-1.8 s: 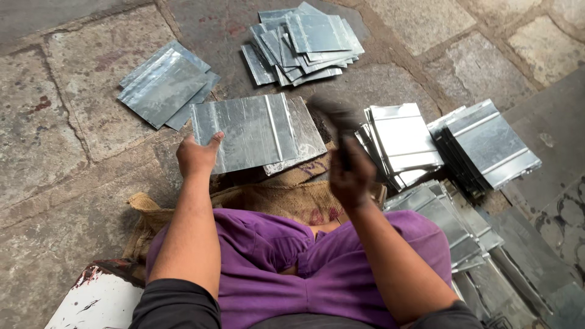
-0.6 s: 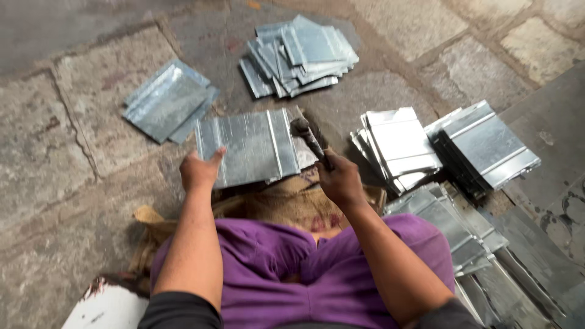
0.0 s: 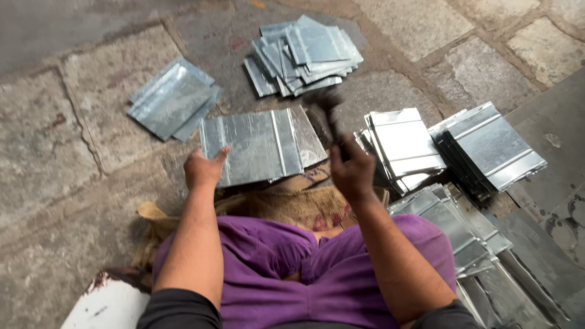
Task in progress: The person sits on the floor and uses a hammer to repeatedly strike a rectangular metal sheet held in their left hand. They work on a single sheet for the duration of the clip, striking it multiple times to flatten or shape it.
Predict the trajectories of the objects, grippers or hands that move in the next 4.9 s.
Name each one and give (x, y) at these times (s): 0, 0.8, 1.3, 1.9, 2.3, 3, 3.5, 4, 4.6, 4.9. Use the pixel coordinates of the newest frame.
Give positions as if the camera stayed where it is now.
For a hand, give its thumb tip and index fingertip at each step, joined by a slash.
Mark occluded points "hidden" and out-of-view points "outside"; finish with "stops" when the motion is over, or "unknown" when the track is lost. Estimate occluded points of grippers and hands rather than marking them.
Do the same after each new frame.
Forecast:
hammer: (334, 121) (321, 140) (319, 135) (314, 140) (328, 132) (316, 136) (316, 127) (314, 132) (317, 117) (311, 133)
right hand: (333, 148)/(334, 142) (323, 156)/(325, 151) (321, 154)/(321, 146) (320, 153)/(323, 147) (324, 147)/(329, 137) (317, 149)/(321, 143) (321, 144)/(320, 142) (318, 147)/(321, 143) (323, 141)/(325, 137) (316, 144)/(319, 137)

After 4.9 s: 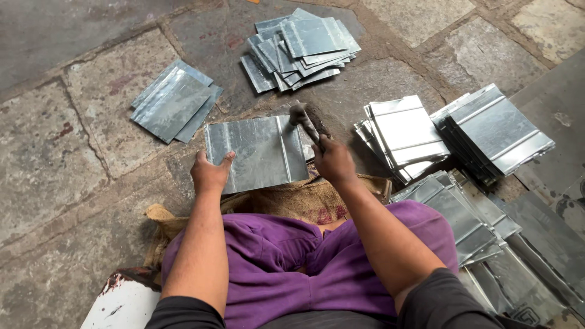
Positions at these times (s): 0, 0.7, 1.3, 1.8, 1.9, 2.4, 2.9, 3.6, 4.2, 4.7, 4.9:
hammer: (309, 127) (328, 99) (317, 124) (524, 80) (531, 107) (334, 81) (314, 129) (314, 126) (307, 138) (427, 108) (309, 136)
ridged rectangular metal sheet: (256, 154) (258, 157) (259, 156) (262, 157) (265, 157) (268, 156) stops
left hand: (234, 154)/(201, 152) (236, 156)/(206, 153) (237, 155)/(205, 152) (241, 154)/(211, 137) (243, 153)/(212, 135) (246, 150)/(216, 134) (246, 150)/(218, 134) (244, 148)/(216, 133) (245, 149)/(216, 135) (245, 149)/(219, 143) (243, 147)/(220, 145)
right hand: (315, 138)/(318, 131) (327, 125)/(328, 120) (320, 140)/(323, 139) (445, 113)/(446, 100) (451, 110)/(451, 97) (345, 109)/(342, 111) (327, 144)/(327, 146) (323, 141)/(324, 145) (322, 143)/(320, 148) (380, 137)/(369, 140) (317, 149)/(317, 152)

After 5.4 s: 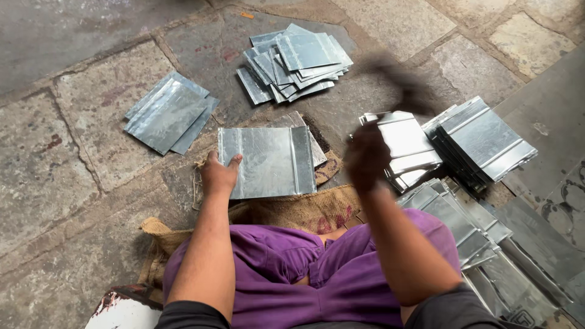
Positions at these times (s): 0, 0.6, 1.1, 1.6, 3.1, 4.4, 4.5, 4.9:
hammer: (393, 105) (314, 134) (318, 129) (468, 78) (342, 135) (326, 151) (313, 157) (516, 112)
right hand: (356, 132)/(347, 129) (317, 145)/(319, 135) (322, 144)/(321, 133) (403, 123)/(400, 111) (326, 157)/(329, 147) (331, 163)/(331, 165) (326, 165)/(326, 168) (395, 143)/(389, 132)

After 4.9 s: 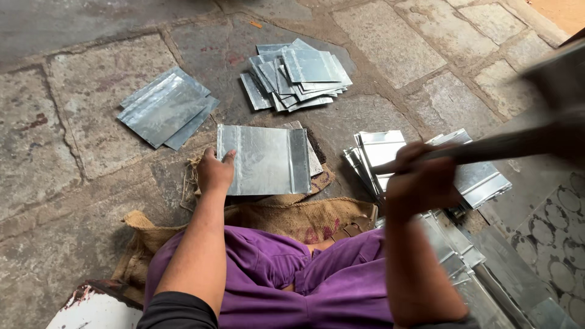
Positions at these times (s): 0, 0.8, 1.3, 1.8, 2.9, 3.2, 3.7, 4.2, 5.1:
hammer: (503, 144) (307, 171) (490, 182) (481, 107) (316, 148) (498, 182) (396, 112) (318, 154) (481, 147)
ridged rectangular metal sheet: (262, 160) (263, 160) (258, 159) (258, 159) (251, 154) (252, 157) (250, 154) stops
left hand: (235, 152)/(213, 153) (233, 152)/(215, 156) (227, 152)/(213, 157) (226, 150)/(211, 154) (217, 147)/(209, 156) (218, 149)/(210, 158) (214, 149)/(206, 158) (214, 147)/(207, 157) (208, 146)/(203, 156)
right hand: (394, 161)/(390, 150) (326, 179)/(324, 177) (375, 171)/(377, 157) (424, 149)/(430, 135) (324, 181)/(322, 179) (419, 174)/(428, 151) (380, 163)/(374, 166) (326, 184)/(325, 180) (407, 176)/(410, 163)

